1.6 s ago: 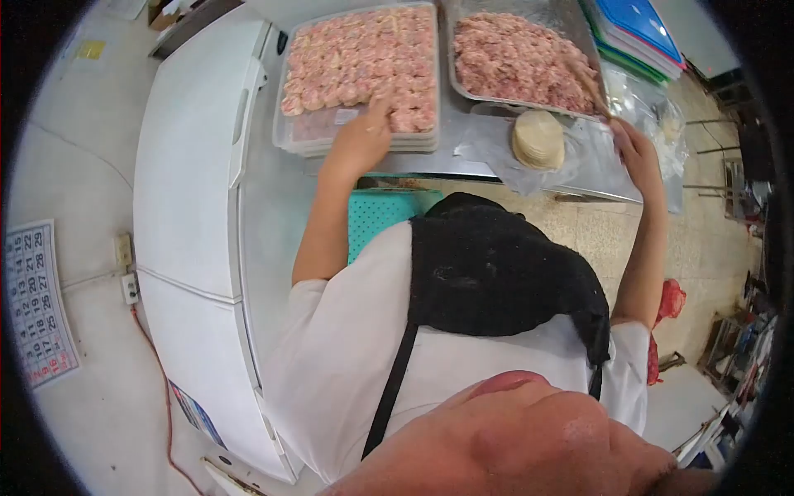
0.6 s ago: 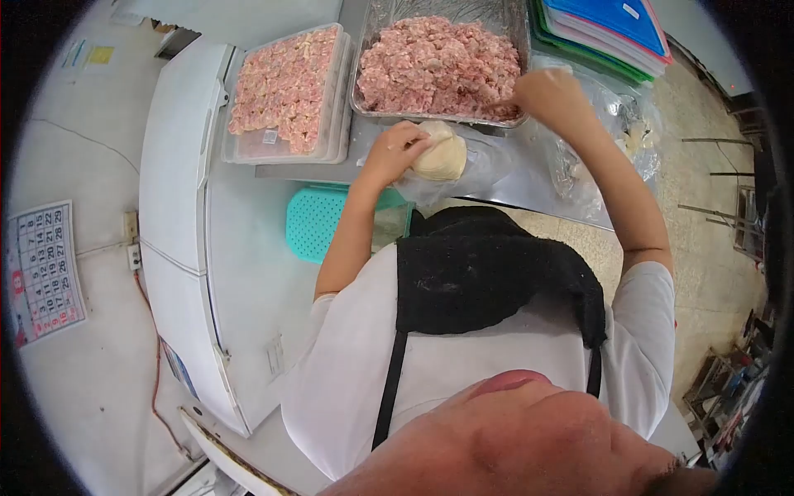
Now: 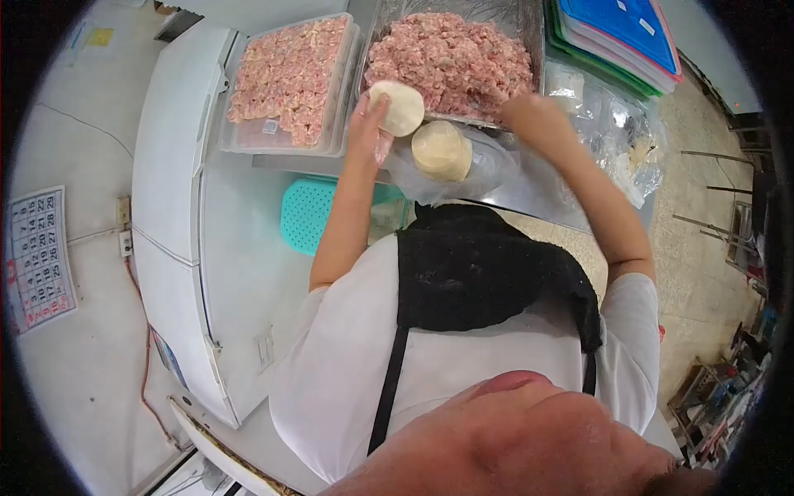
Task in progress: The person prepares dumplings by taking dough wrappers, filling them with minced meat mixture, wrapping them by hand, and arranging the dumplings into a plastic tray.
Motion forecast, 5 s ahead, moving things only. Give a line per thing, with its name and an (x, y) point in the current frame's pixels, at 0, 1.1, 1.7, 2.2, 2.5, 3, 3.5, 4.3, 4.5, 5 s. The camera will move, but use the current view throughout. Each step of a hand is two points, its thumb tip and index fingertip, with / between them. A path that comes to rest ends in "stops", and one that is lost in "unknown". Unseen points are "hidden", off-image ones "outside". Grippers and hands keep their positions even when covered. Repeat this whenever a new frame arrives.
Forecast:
metal spreading knife: (494, 118) (467, 83) (504, 51) (480, 90) (478, 82) (489, 84) (492, 78) (447, 105) (441, 106) (469, 110)
round dumpling wrapper: (396, 108) (417, 63) (419, 58) (441, 79) (438, 82) (453, 77) (382, 76) (250, 127) (269, 124) (277, 123)
left hand: (382, 97)/(385, 86) (372, 42)/(411, 32) (404, 43)/(410, 26) (465, 101)/(456, 66) (461, 82)/(449, 79) (479, 95)/(469, 70) (398, 93)/(397, 61) (251, 137)/(237, 112) (268, 133)/(255, 103) (262, 122)/(252, 90)
right hand: (515, 114)/(517, 116) (499, 104)/(501, 93) (527, 73)/(521, 69) (518, 108)/(508, 100) (526, 102)/(512, 86) (532, 110)/(521, 99) (522, 101)/(522, 88) (454, 144)/(454, 135) (448, 145)/(448, 136) (492, 124)/(496, 118)

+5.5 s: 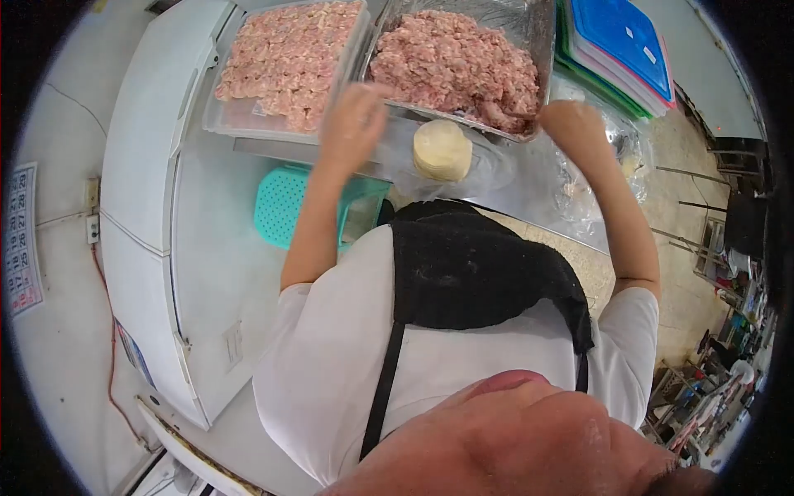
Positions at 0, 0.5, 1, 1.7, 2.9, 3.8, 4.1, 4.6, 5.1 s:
metal spreading knife: (531, 125) (513, 127) (504, 127) (473, 106) (519, 95) (458, 63) (508, 83) (501, 93) (497, 103)
round dumpling wrapper: hidden (448, 148) (402, 98) (349, 75) (427, 87) (407, 45) (458, 63) (443, 77) (462, 85)
left hand: (382, 109)/(387, 95) (445, 139)/(441, 135) (386, 91)/(393, 79) (335, 72)/(344, 58) (403, 70)/(418, 61) (381, 1)/(416, 6) (480, 86)/(491, 28) (468, 87)/(453, 65) (491, 119)/(487, 81)
right hand: (553, 118)/(557, 122) (534, 133)/(536, 133) (519, 125)/(533, 130) (479, 100)/(482, 111) (524, 90)/(511, 100) (502, 93)/(497, 73) (551, 124)/(540, 101) (544, 119)/(537, 96) (545, 137)/(535, 115)

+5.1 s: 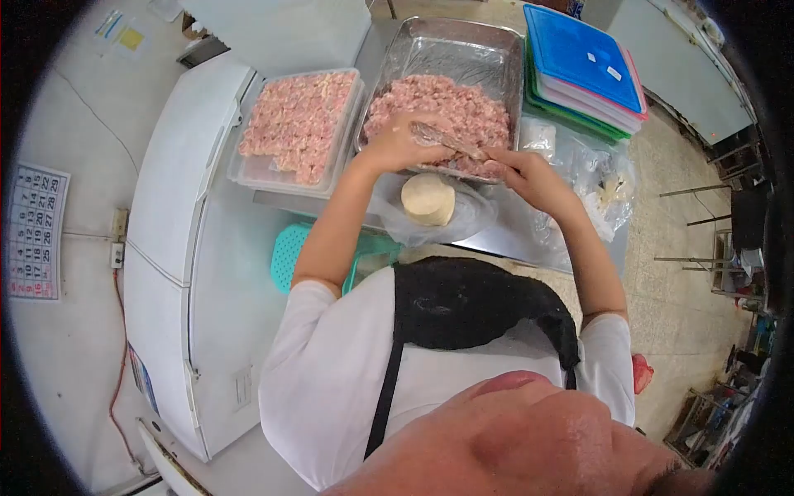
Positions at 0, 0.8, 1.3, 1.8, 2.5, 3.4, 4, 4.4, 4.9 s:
metal spreading knife: (454, 144) (372, 152) (465, 195) (449, 131) (486, 173) (474, 135) (464, 158) (457, 154) (466, 139)
round dumpling wrapper: (424, 134) (279, 147) (267, 161) stops
round dumpling wrapper: hidden hidden hidden hidden hidden (396, 160) (421, 190) (432, 195) (429, 164)
left hand: (448, 157)/(446, 128) (281, 170)/(283, 136) (269, 167)/(255, 138) (274, 175)/(264, 145) (376, 174)/(375, 161) (375, 150)/(384, 146) (424, 201)/(436, 195) (433, 190)/(442, 180) (421, 158)/(432, 155)
right hand: (498, 165)/(490, 149) (386, 178)/(390, 165) (463, 222)/(466, 212) (463, 159)/(460, 161) (508, 170)/(512, 171) (496, 148)/(504, 152) (481, 151)/(492, 156) (470, 155)/(480, 162) (477, 147)/(479, 153)

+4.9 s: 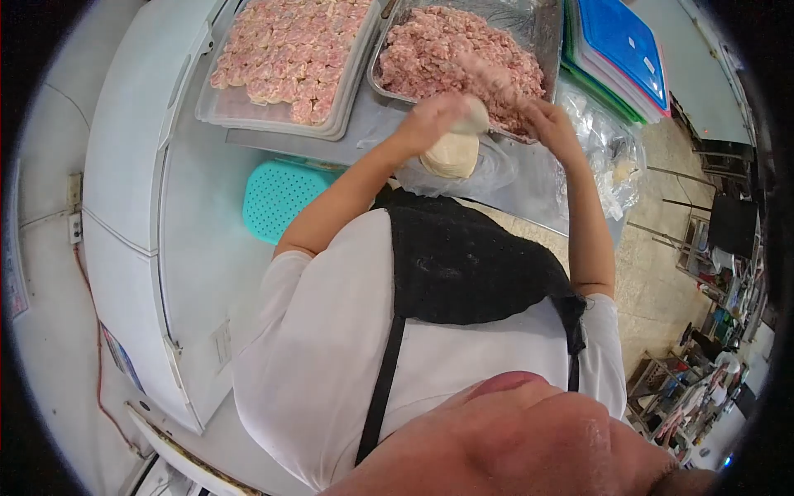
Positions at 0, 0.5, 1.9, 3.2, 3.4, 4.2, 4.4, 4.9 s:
metal spreading knife: (506, 93) (490, 79) (535, 90) (557, 83) (531, 100) (476, 73) (482, 96) (481, 102)
round dumpling wrapper: (469, 115) (438, 43) (460, 76) (485, 75) (478, 76) (227, 94) (227, 93) (236, 92)
left hand: (464, 108)/(472, 105) (384, 15)/(434, 13) (469, 97)/(469, 60) (513, 105)/(490, 60) (512, 106)/(486, 58) (237, 100)/(218, 77) (231, 101)/(213, 75) (239, 93)/(231, 64)
right hand: (520, 105)/(516, 110) (522, 99)/(521, 88) (565, 126)/(555, 106) (582, 112)/(574, 96) (569, 126)/(562, 107) (497, 113)/(495, 104) (488, 127)/(488, 116) (490, 134)/(491, 123)

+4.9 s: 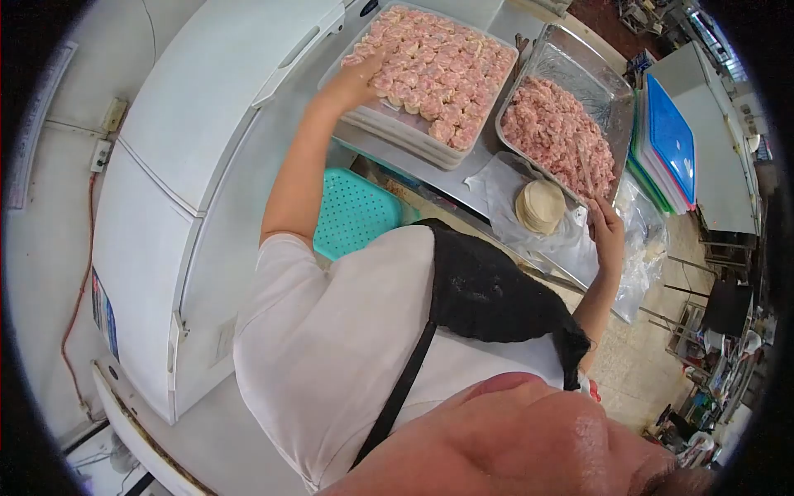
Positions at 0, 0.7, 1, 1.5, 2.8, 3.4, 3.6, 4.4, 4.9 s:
metal spreading knife: (588, 177) (604, 207) (589, 200) (586, 189) (617, 154) (620, 186) (618, 178) (614, 173) (528, 123)
round dumpling wrapper: (377, 84) (393, 87) (393, 87) (393, 87) (393, 87) hidden hidden hidden hidden
round dumpling wrapper: hidden (553, 207) (550, 205) (539, 142) (572, 129) (589, 158) (585, 156) (572, 143) (483, 96)
left hand: (381, 87)/(381, 56) (556, 212)/(557, 197) (556, 204)/(550, 197) (543, 134)/(540, 122) (576, 92)/(590, 107) (606, 186)/(601, 156) (607, 187)/(593, 158) (591, 175)/(583, 132) (496, 120)/(484, 75)
right hand: (591, 204)/(588, 196) (622, 213)/(622, 216) (605, 206)/(605, 206) (595, 193)/(592, 202) (637, 192)/(637, 176) (634, 209)/(628, 193) (633, 195)/(630, 181) (634, 199)/(631, 183) (554, 157)/(550, 144)

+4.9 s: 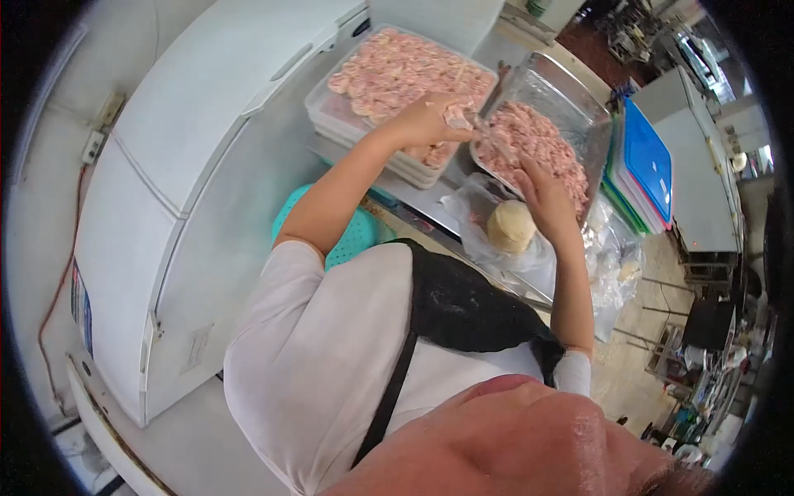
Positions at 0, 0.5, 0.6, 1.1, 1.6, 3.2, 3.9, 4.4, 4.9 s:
metal spreading knife: (499, 143) (565, 221) (568, 224) (553, 192) (562, 217) (566, 212) (581, 208) (590, 207) (601, 221)
round dumpling wrapper: (458, 117) (335, 79) stops
round dumpling wrapper: hidden hidden hidden hidden hidden (509, 228) (593, 191) (573, 285) (569, 294)
left hand: (468, 139)/(460, 97) (339, 103)/(332, 78) (346, 106)/(343, 80) (425, 146)/(423, 128) (477, 209)/(476, 204) (524, 236)/(528, 225) (553, 156)/(574, 144) (575, 177)/(570, 158) (568, 293)/(572, 295)
right hand: (522, 174)/(520, 162) (565, 229)/(558, 222) (569, 235)/(561, 230) (562, 221)/(556, 216) (577, 215)/(577, 218) (576, 217)/(583, 222) (586, 214)/(577, 223) (595, 216)/(585, 229) (606, 226)/(594, 227)

